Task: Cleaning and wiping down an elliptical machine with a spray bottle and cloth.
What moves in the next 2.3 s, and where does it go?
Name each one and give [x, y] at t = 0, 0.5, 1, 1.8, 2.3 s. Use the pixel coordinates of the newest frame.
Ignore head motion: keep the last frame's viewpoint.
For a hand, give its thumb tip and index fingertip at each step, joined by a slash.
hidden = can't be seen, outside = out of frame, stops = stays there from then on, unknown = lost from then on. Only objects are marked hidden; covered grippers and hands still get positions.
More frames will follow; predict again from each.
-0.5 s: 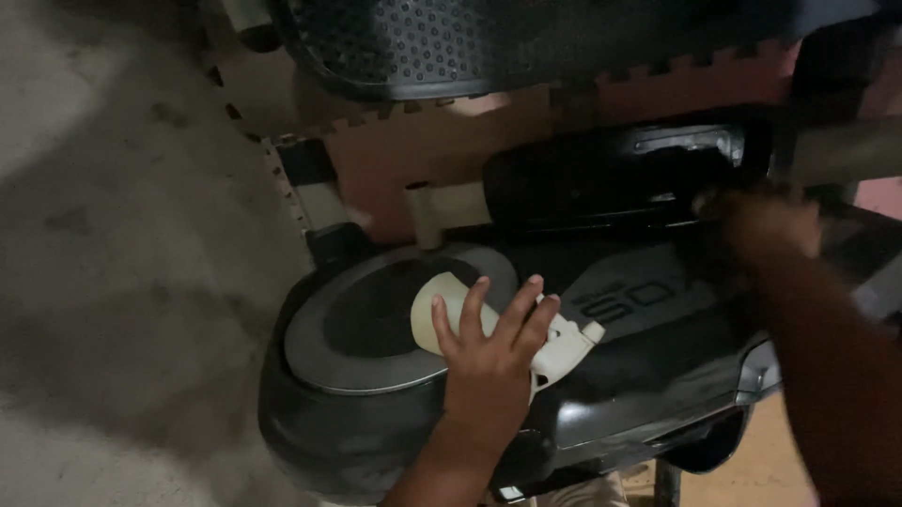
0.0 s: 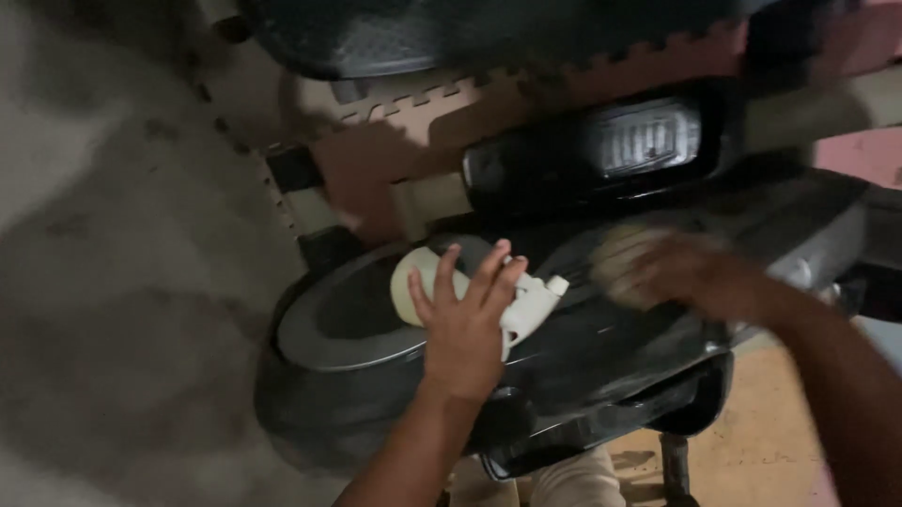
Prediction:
pale yellow spray bottle with white trigger: [472, 296] [473, 304] [489, 293] [617, 294] [697, 281]
crumpled patterned cleaning cloth: [637, 265] [590, 319] [758, 286] [790, 236] [793, 220]
left hand: [486, 309]/[519, 262] [497, 330]/[523, 266] [500, 317]/[521, 262] [623, 327]/[686, 268] [739, 287]/[774, 261]
right hand: [651, 287]/[627, 272] [576, 361]/[572, 352] [716, 297]/[734, 273] [773, 251]/[763, 235] [794, 235]/[794, 231]

